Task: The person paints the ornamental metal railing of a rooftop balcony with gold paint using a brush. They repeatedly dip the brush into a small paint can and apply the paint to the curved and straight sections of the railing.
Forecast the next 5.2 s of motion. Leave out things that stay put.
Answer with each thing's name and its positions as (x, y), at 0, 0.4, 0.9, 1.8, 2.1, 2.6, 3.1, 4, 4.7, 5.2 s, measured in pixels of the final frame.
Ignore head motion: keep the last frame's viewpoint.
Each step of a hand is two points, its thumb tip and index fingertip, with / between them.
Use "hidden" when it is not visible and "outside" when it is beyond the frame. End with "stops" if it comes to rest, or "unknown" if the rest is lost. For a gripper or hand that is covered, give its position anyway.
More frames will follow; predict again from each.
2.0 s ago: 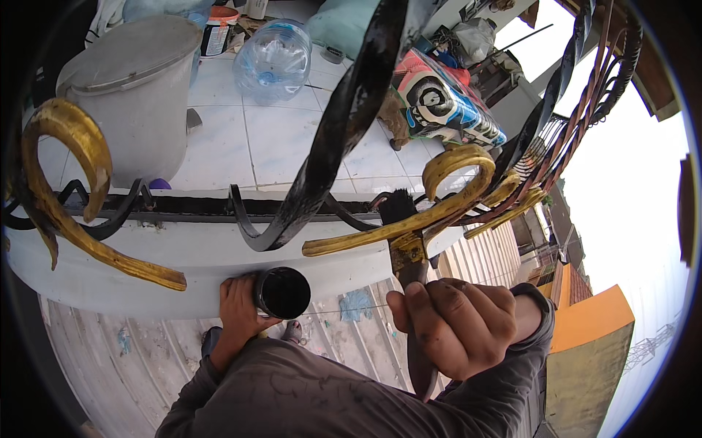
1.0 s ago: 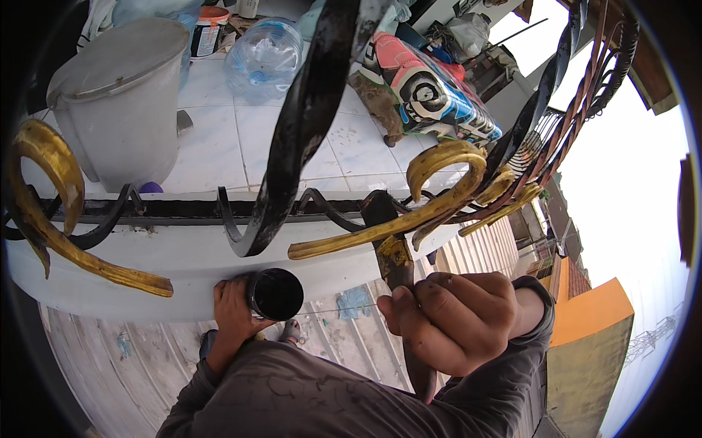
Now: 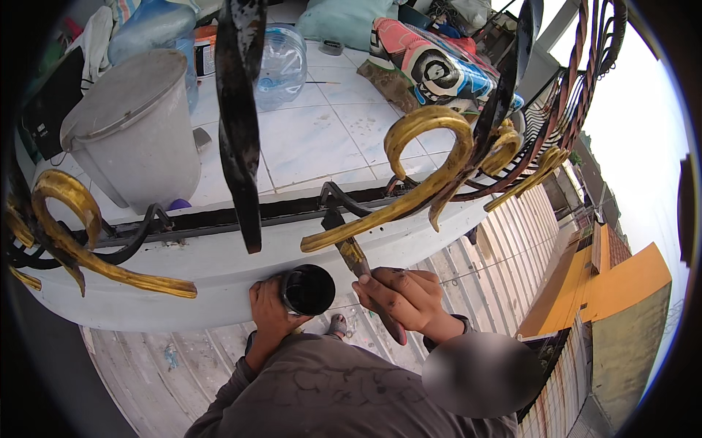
paintbrush with yellow ferrule: (360, 267) (397, 287) (410, 295) (503, 314) (460, 289) (470, 242) (501, 212) (450, 262) (489, 303) (373, 268)
small can of black paint: (306, 290) (292, 288) (288, 287) (292, 287) (297, 287) (299, 285) (300, 284) (301, 282) (300, 279) (270, 278)
left hand: (311, 312)/(281, 278) (305, 307)/(272, 276) (303, 306)/(272, 275) (306, 306)/(270, 274) (310, 309)/(274, 274) (313, 306)/(275, 272) (311, 303)/(281, 273) (313, 304)/(281, 273) (312, 301)/(279, 270) (290, 280)/(279, 264)
right hand: (351, 282)/(354, 276) (389, 297)/(404, 291) (384, 320)/(418, 305) (464, 341)/(510, 333) (461, 301)/(474, 313) (470, 258)/(483, 252) (518, 209)/(526, 208) (446, 279)/(464, 273) (477, 320)/(497, 329) (374, 296)/(390, 282)

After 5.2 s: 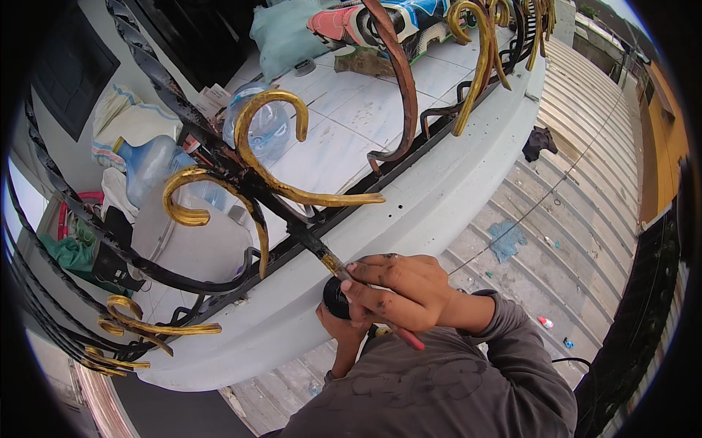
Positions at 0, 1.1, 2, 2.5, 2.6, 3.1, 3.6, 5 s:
paintbrush with yellow ferrule: (342, 274) (342, 259) (323, 246) (382, 244) (418, 235) (430, 237) (358, 236) (449, 235)
small can of black paint: (337, 298) (345, 294) (344, 303) (344, 308) (346, 308) (351, 309) (347, 305) (397, 261)
left hand: (357, 292)/(340, 282) (379, 316)/(329, 298) (382, 310)/(333, 289) (377, 316)/(334, 294) (376, 317)/(331, 297) (372, 317)/(333, 300) (371, 314)/(336, 300) (407, 278)/(396, 263)
right hand: (365, 298)/(358, 283) (363, 284)/(345, 268) (338, 285)/(325, 260) (383, 256)/(389, 246) (421, 244)/(426, 236) (432, 240)/(436, 234) (354, 242)/(358, 234) (455, 228)/(457, 228)

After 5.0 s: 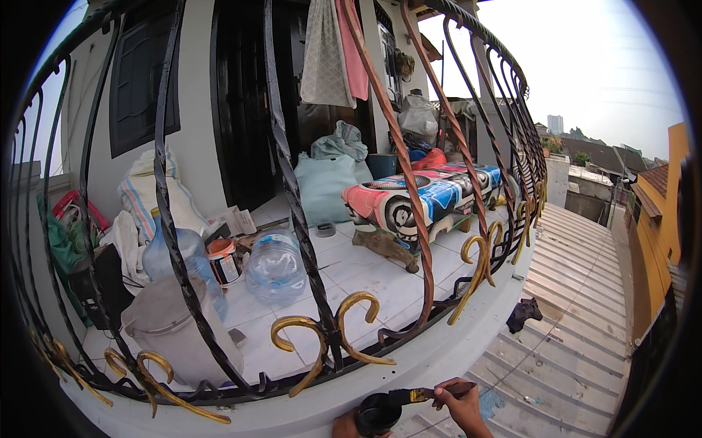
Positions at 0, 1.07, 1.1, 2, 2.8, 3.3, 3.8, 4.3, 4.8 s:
paintbrush with yellow ferrule: (430, 394) (395, 414) (395, 413) (396, 405) (382, 413) (397, 404) (415, 397) stops
left hand: (384, 428)/(376, 415) (394, 434)/(367, 410) (394, 434)/(366, 410) (393, 435)/(359, 407) (392, 435)/(362, 407) (392, 436)/(362, 407) (391, 436)/(362, 407) (386, 436)/(354, 410) (379, 435)/(348, 409)
right hand: (436, 388)/(438, 389) (394, 417)/(397, 410) (394, 417)/(397, 410) (395, 411)/(395, 403) (382, 417)/(383, 410) (399, 406)/(401, 398) (422, 387)/(424, 388) (426, 390)/(426, 394) (424, 392)/(423, 394)

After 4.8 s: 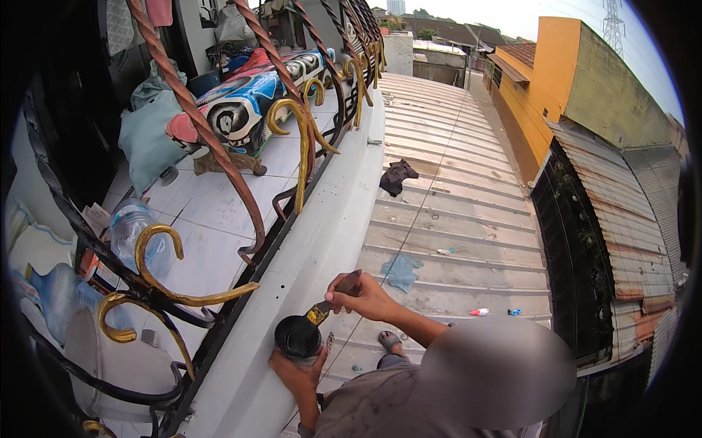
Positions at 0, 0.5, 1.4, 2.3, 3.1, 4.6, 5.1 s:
paintbrush with yellow ferrule: (327, 307) (331, 305) (340, 291) outside hidden hidden hidden
small can of black paint: (297, 339) (305, 335) (311, 325) (309, 326) (311, 315) (313, 318) (314, 320)
left hand: (323, 352)/(278, 343) (332, 346)/(287, 336) (317, 330)/(284, 333) (330, 344)/(292, 332) (333, 333)/(289, 319) (316, 334)/(290, 325) (321, 337)/(291, 326)
right hand: (326, 295)/(329, 296) (333, 295)/(334, 297) (343, 281)/(342, 278) outside unknown

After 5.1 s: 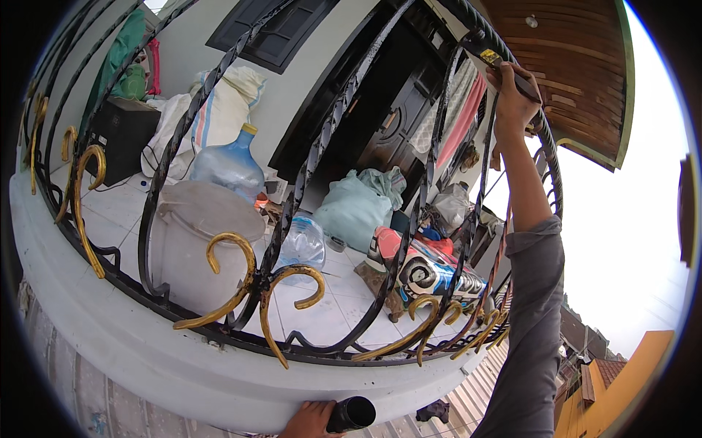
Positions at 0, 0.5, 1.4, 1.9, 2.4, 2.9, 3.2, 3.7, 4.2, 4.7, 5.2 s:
paintbrush with yellow ferrule: (499, 66) (501, 63) (512, 30) hidden hidden hidden (507, 54) (476, 78) (492, 175) (470, 153) (441, 127)
right hand: (504, 64)/(505, 63) (506, 61)/(506, 64) (515, 28)/(519, 29) outside outside (518, 30)/(523, 37) (509, 46)/(513, 53) (468, 73)/(474, 71) (491, 166)/(496, 165) (465, 62)/(470, 61) (451, 121)/(464, 121)

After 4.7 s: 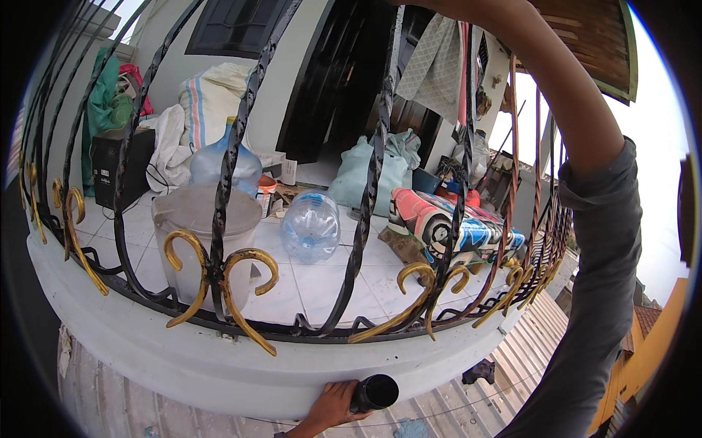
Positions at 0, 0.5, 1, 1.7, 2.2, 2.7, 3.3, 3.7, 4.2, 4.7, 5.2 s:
paintbrush with yellow ferrule: (414, 79) (357, 57) (389, 115) (427, 200) (464, 365) (360, 374) (296, 269) (280, 252) (286, 235) (266, 245) (272, 214)
right hand: outside (364, 46)/(388, 42) (412, 130)/(396, 113) (446, 229)/(442, 217) (460, 380)/(485, 369) (350, 393)/(379, 381) (300, 266)/(325, 278) (283, 258)/(306, 256) (294, 239)/(316, 226) (267, 238)/(289, 224) (281, 225)/(306, 220)

